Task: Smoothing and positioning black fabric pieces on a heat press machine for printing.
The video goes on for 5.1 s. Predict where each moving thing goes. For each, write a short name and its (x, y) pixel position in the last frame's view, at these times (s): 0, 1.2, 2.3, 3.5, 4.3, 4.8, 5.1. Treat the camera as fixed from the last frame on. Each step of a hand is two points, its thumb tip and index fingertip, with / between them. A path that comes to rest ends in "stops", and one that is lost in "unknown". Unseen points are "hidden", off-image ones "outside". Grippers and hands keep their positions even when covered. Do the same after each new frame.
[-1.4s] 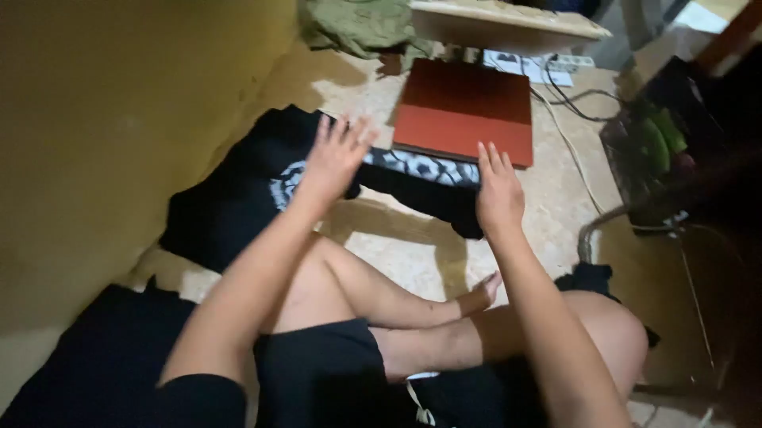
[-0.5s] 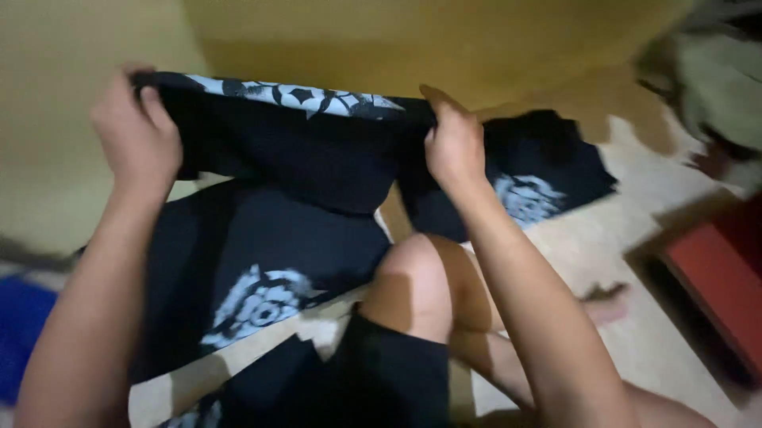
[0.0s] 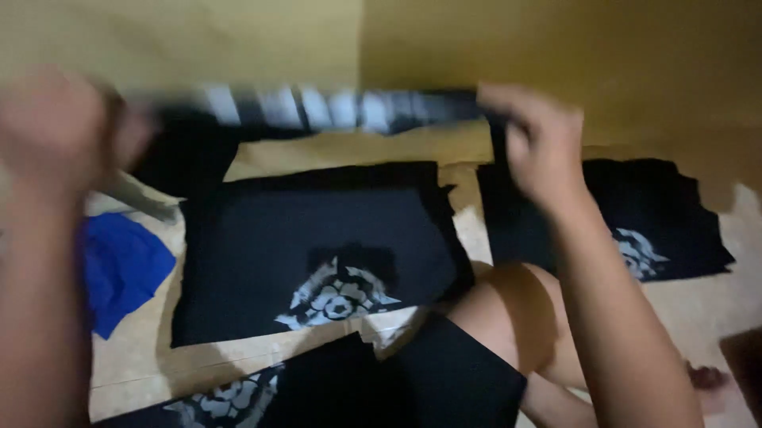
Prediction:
black fabric with white flower print: (304, 117) (324, 241) stops
left hand: (146, 99)/(86, 120) (192, 339)/(219, 309) (315, 273)/(303, 245) (296, 269)/(279, 244) (317, 280)/(310, 252) (309, 279)/(296, 251) (313, 266)/(286, 241)
right hand: (525, 134)/(481, 98) (448, 262)/(453, 273) (372, 252)/(397, 226) (383, 239)/(395, 214) (364, 248)/(364, 222) (364, 257)/(375, 231) (402, 234)/(411, 214)

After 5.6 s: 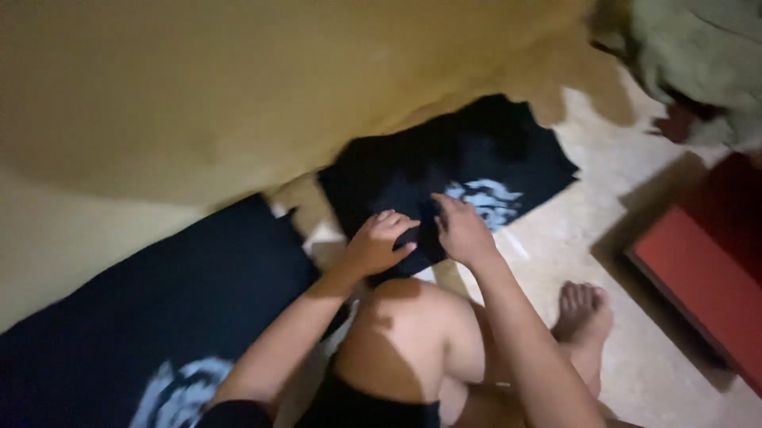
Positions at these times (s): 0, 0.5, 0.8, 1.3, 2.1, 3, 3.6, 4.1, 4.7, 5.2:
black fabric with white flower print: (446, 178) (442, 183) (446, 194) (518, 258) outside (614, 379) (594, 374) (610, 385) (656, 402) outside
left hand: (411, 250)/(415, 223) (418, 232)/(419, 230) (411, 189)/(418, 184) (467, 195)/(493, 198) (690, 273)/(708, 274) (579, 375)/(595, 350) (562, 289)/(559, 284) (566, 291)/(577, 286) (628, 270)/(646, 277) outside
right hand: (437, 222)/(429, 197) (464, 232)/(461, 228) (480, 204)/(480, 201) (633, 304)/(643, 287) outside (618, 393)/(629, 388) (665, 403)/(695, 406) outside outside outside

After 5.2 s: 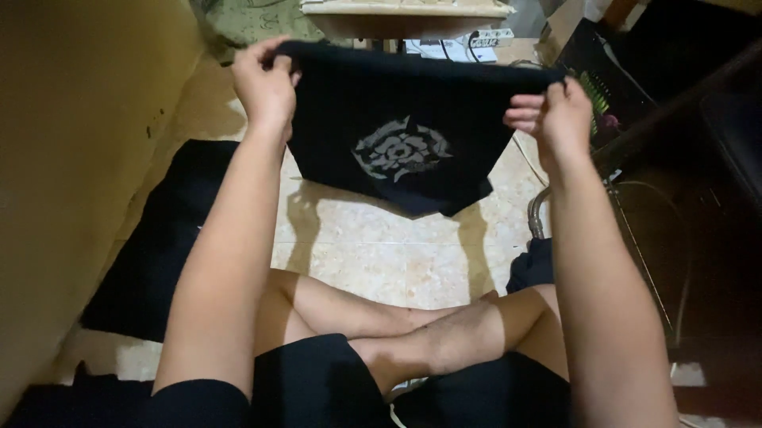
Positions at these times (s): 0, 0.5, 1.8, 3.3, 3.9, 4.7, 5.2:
black fabric with white flower print: (402, 131) (393, 176) (401, 60) (395, 120) (396, 117) (400, 141) (378, 142)
left hand: (284, 54)/(291, 37) (303, 133)/(301, 123) unknown
right hand: (559, 86)/(570, 78) (511, 146)/(496, 151) outside (457, 144)/(468, 159) (459, 143)/(471, 164) (470, 149)/(472, 142) (355, 90)/(363, 89)

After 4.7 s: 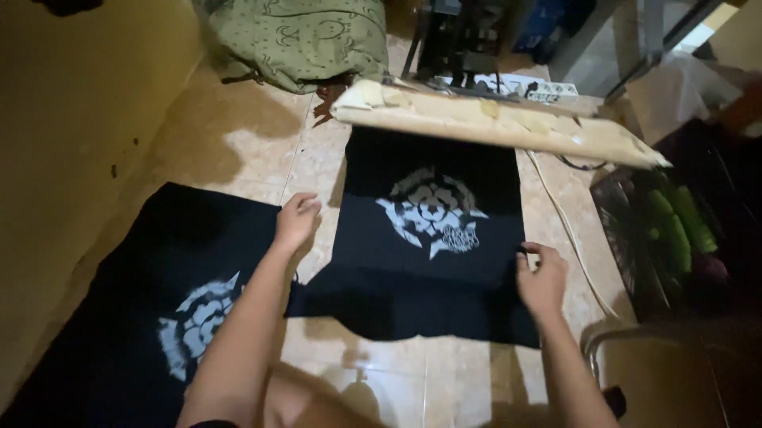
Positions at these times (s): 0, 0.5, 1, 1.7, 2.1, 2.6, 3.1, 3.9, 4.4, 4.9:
black fabric with white flower print: (431, 224) (403, 222) (427, 211) (420, 210) (433, 223) (442, 218) (427, 215) (454, 210) (446, 213) (440, 218)
left hand: (323, 204)/(317, 195) (345, 133)/(350, 155) (364, 115)/(369, 125) (339, 160)/(351, 160) (332, 221)/(328, 220) (378, 215)/(371, 206) (503, 156)/(499, 158) (526, 191)/(519, 172) (336, 234)/(324, 230) (371, 241)/(358, 212)
right hand: (520, 255)/(524, 246) (385, 157)/(396, 155) (421, 115)/(421, 121) (505, 213)/(523, 212) (539, 251)/(535, 255) (536, 236)/(525, 236) (507, 245)/(497, 243) (511, 211)/(506, 210) (516, 215)/(526, 204) (463, 230)/(474, 208)

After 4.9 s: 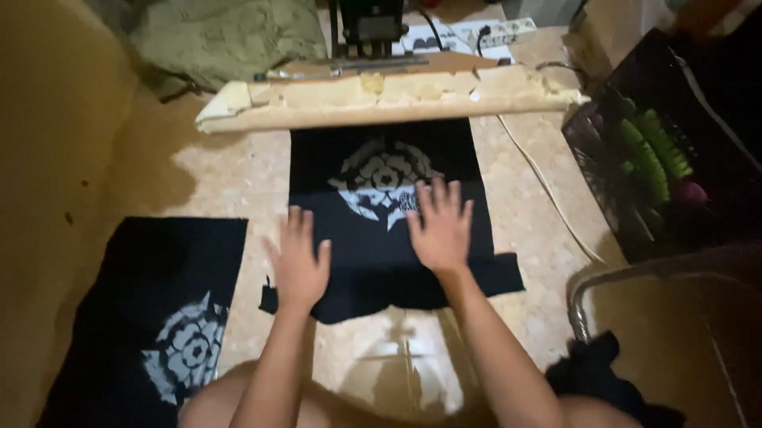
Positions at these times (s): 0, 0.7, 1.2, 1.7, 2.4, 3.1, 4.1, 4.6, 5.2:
plain black cloth: (593, 374) (593, 374) (575, 359) (547, 373) (350, 404) (371, 368) (415, 302) (410, 284) (390, 214)
left hand: (321, 240)/(302, 213) (441, 321)/(432, 276) (571, 362)/(562, 343) (534, 364)/(512, 358) (323, 418)/(302, 418) (162, 393)/(141, 397) (152, 337)/(129, 325) (112, 222)/(82, 221) (218, 178)/(213, 162)
right hand: (412, 209)/(422, 183) (515, 302)/(515, 285) (591, 380)/(594, 373) (565, 341)/(551, 319) (346, 421)/(348, 397) (543, 334)/(527, 328) (721, 272)/(740, 246) (741, 190)/(760, 168) (573, 150)/(578, 147)

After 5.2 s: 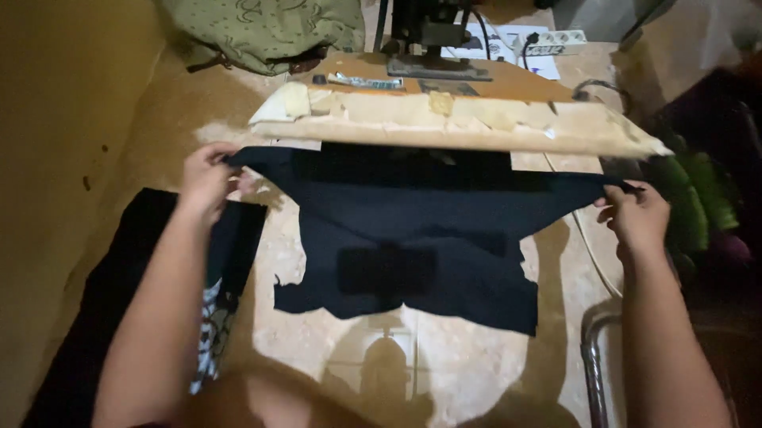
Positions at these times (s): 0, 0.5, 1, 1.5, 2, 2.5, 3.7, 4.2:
left hand: (239, 167)/(237, 151) (289, 148)/(291, 155) (298, 252)/(302, 256) (301, 245)/(299, 252) (271, 260)/(272, 258) (284, 276)/(277, 281) (339, 218)/(321, 193) (324, 196)/(306, 184)
right hand: (609, 186)/(615, 183) (533, 190)/(530, 195) (512, 276)/(514, 270) (528, 286)/(531, 284) (525, 303)/(530, 301) (525, 311)/(536, 316) (489, 216)/(513, 207) (482, 208)/(503, 200)

